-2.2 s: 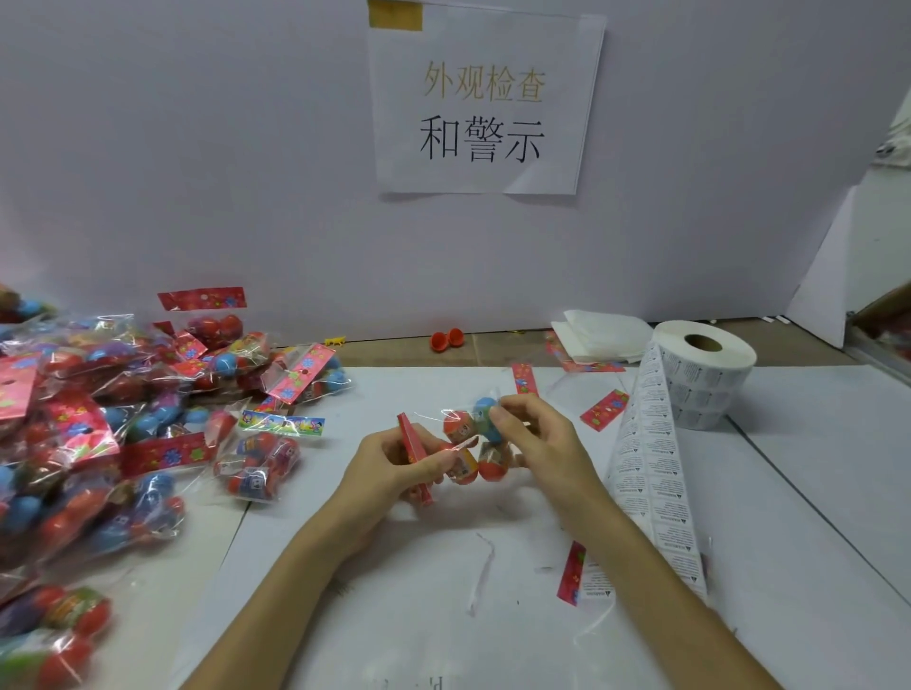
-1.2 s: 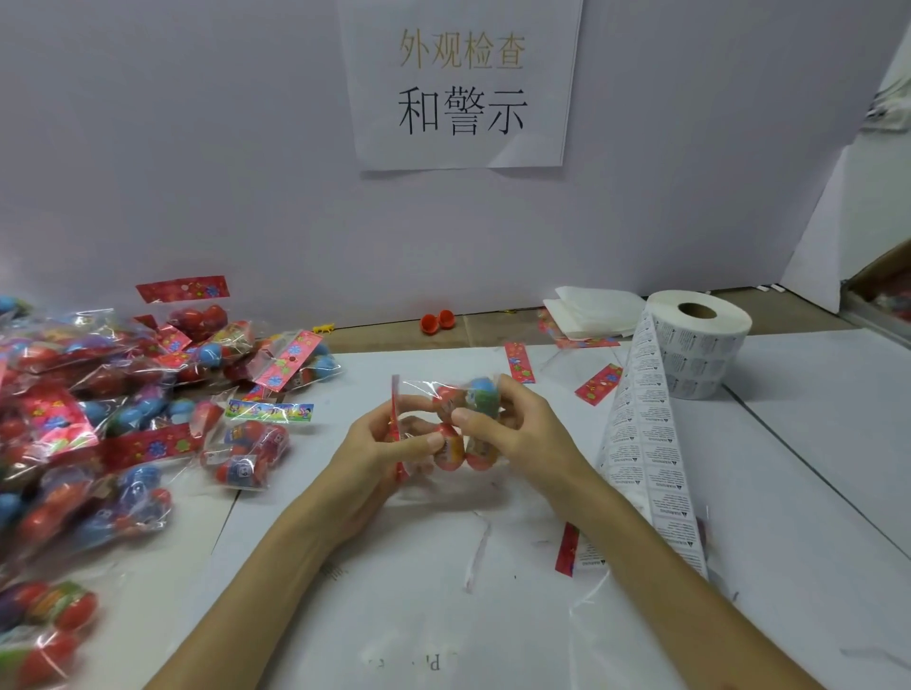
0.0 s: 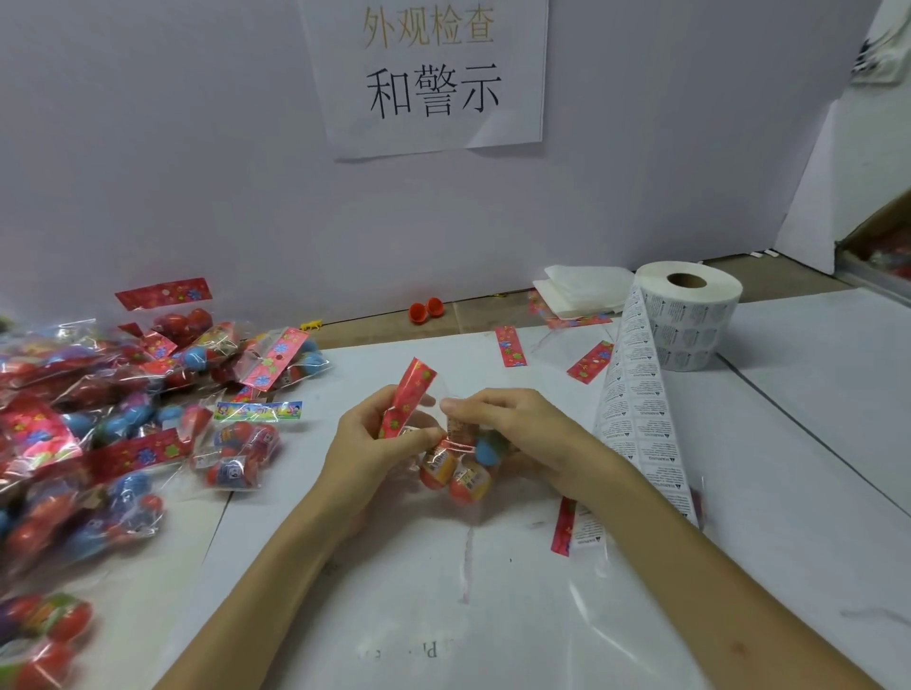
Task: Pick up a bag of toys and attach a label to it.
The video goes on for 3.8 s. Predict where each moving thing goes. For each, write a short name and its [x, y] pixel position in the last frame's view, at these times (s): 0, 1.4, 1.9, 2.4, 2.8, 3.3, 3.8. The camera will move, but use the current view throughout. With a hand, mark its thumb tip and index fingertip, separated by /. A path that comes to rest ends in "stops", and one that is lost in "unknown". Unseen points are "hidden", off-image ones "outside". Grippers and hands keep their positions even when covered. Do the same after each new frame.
clear bag of red, orange and blue toy eggs: [447, 444] [438, 428] [437, 442] [433, 421] [441, 392] [424, 411] [409, 413]
long strip of white warning labels: [638, 434] [638, 434] [638, 434] [638, 434] [638, 434] [633, 476] [558, 455]
left hand: [442, 433]/[436, 400] [423, 411]/[433, 419] [416, 405]/[422, 411] [403, 389]/[392, 371] [475, 424]/[446, 379] [418, 402]/[380, 364] [447, 402]/[435, 384]
right hand: [438, 402]/[443, 421] [450, 408]/[438, 392] [454, 408]/[446, 415] [462, 393]/[461, 406] [440, 389]/[447, 391] [589, 327]/[619, 292] [554, 367]/[586, 322]

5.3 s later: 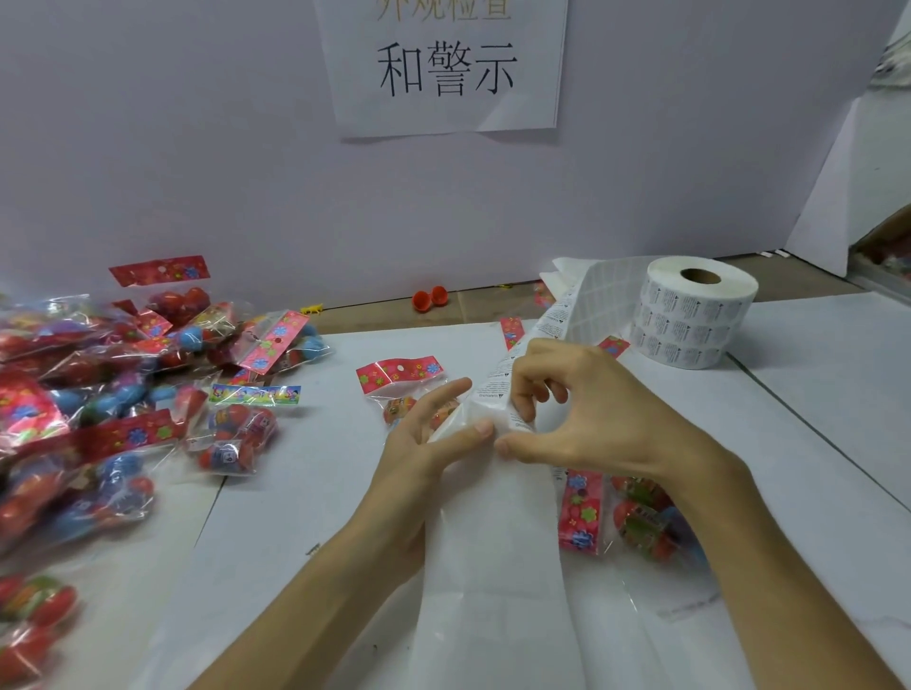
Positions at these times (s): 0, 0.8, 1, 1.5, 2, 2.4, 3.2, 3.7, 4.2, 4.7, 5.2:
long strip of white warning labels: [491, 427] [497, 420] [491, 415] [495, 422] [483, 411] [482, 412] [602, 464] [627, 441] stops
small white warning label: hidden hidden hidden hidden [529, 379] [496, 402] [559, 319] [495, 376] [472, 409] [473, 361] [472, 398]
left hand: [499, 422]/[480, 368] [496, 426]/[479, 363] [508, 425]/[475, 360] [508, 435]/[487, 365] [480, 429]/[461, 356] [494, 427]/[471, 363] [570, 489]/[606, 488] [470, 403]/[504, 429] [470, 397]/[486, 415] [447, 359]/[483, 365] [468, 400]/[472, 399]
right hand: [498, 442]/[529, 421] [509, 397]/[503, 419] [512, 380]/[523, 404] [488, 409]/[511, 425] [526, 372]/[523, 388] [485, 406]/[499, 402] [569, 308]/[569, 305] [504, 381]/[492, 320] [472, 406]/[476, 330] [482, 360]/[487, 361] [474, 400]/[481, 402]

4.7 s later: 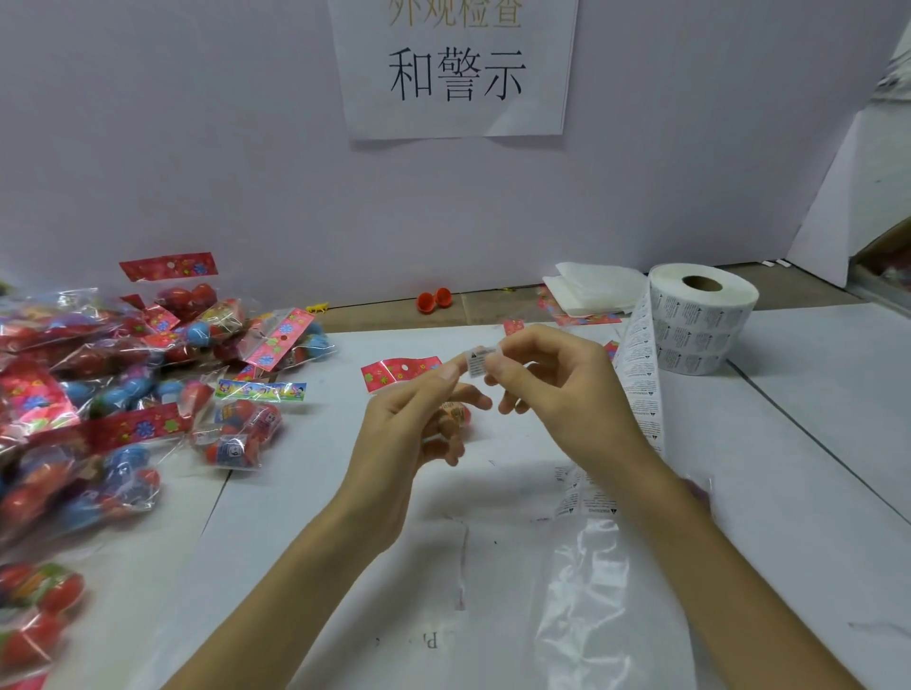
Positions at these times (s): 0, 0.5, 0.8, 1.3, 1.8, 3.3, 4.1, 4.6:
clear bag of red, orange and blue toy eggs: [413, 390] [413, 390] [413, 390] [413, 390] [430, 378] [376, 357] [372, 357] [387, 359]
small white warning label: [478, 361] [476, 398] [461, 374] [478, 339] hidden [438, 365] [429, 370] [441, 379]
left hand: [454, 359]/[488, 365] [472, 399]/[477, 399] [447, 380]/[454, 372] [396, 378]/[385, 358] [418, 396]/[384, 360] [417, 374]/[406, 361] [414, 376]/[395, 365] [427, 382]/[410, 369]
right hand: [487, 360]/[492, 362] [478, 400]/[485, 402] [468, 375]/[472, 346] [497, 355]/[490, 340] [474, 399]/[496, 341] [477, 370]/[438, 370] [464, 389]/[430, 377] [447, 392]/[460, 361]

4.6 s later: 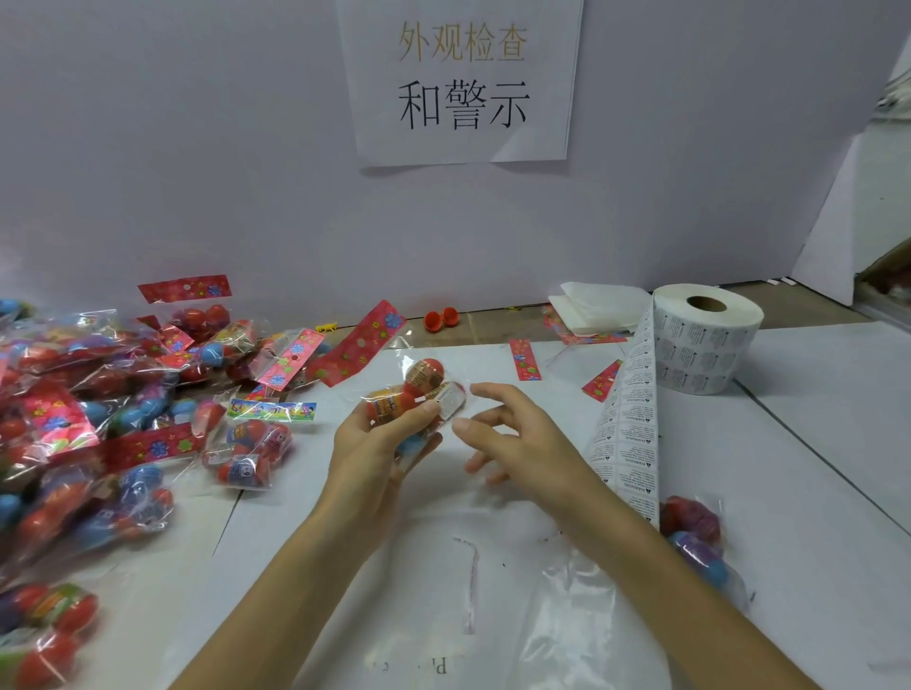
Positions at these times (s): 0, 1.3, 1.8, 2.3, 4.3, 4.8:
clear bag of red, orange and blue toy eggs: [399, 384] [433, 385] [431, 386] [433, 389] [484, 412] [591, 333]
small white warning label: [450, 400] [478, 418] [470, 419] [480, 418] [508, 473] [569, 392]
left hand: [436, 403]/[419, 389] [485, 432]/[461, 402] [486, 437]/[464, 404] [484, 418]/[466, 403] [486, 410]/[488, 434] unknown
right hand: [455, 414]/[468, 382] [489, 390]/[487, 410] [470, 406]/[486, 409] [483, 396]/[486, 405] [513, 367]/[508, 356] [634, 314]/[633, 308]

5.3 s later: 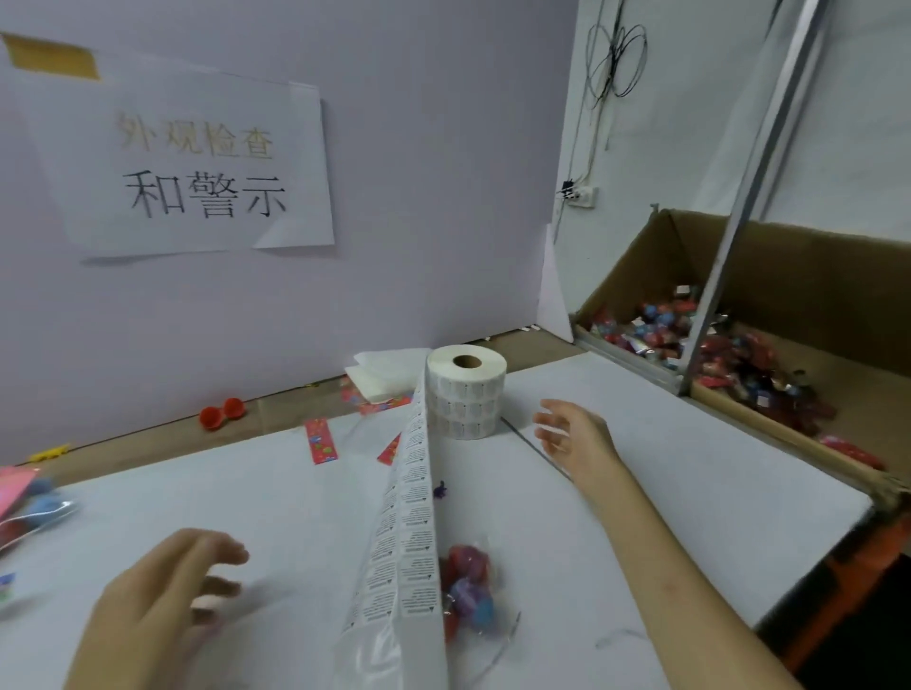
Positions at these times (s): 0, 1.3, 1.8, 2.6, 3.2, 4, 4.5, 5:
clear bag of red, purple and blue toy eggs: hidden hidden hidden [169, 466] [244, 513] [255, 531] [280, 545] [275, 546]

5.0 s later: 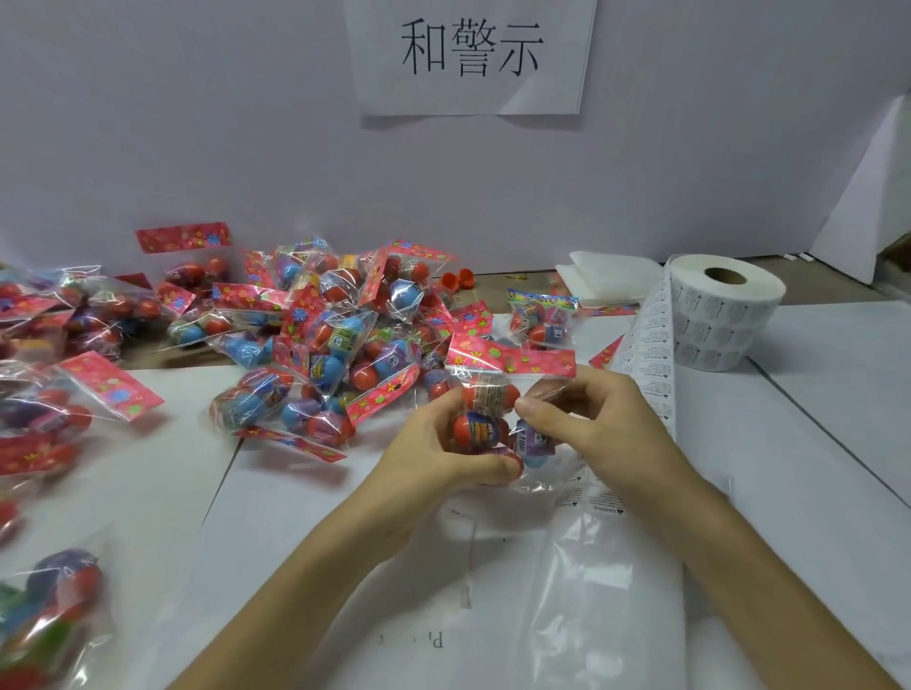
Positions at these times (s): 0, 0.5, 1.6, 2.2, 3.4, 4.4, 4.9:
clear bag of red, purple and blue toy eggs: [507, 410] [504, 423] [506, 428] [512, 435] [521, 439] [527, 419] [487, 374]
left hand: [522, 466]/[511, 400] [496, 391]/[507, 392] [503, 394]/[507, 399] [522, 459]/[514, 418] [505, 404]/[524, 417] [476, 376]/[475, 367] [500, 418]/[479, 380]
right hand: [517, 404]/[523, 403] [515, 399]/[510, 387] [516, 394]/[518, 380] [512, 394]/[514, 379] [511, 408]/[527, 365] [526, 385]/[537, 379] [534, 380]/[522, 368]

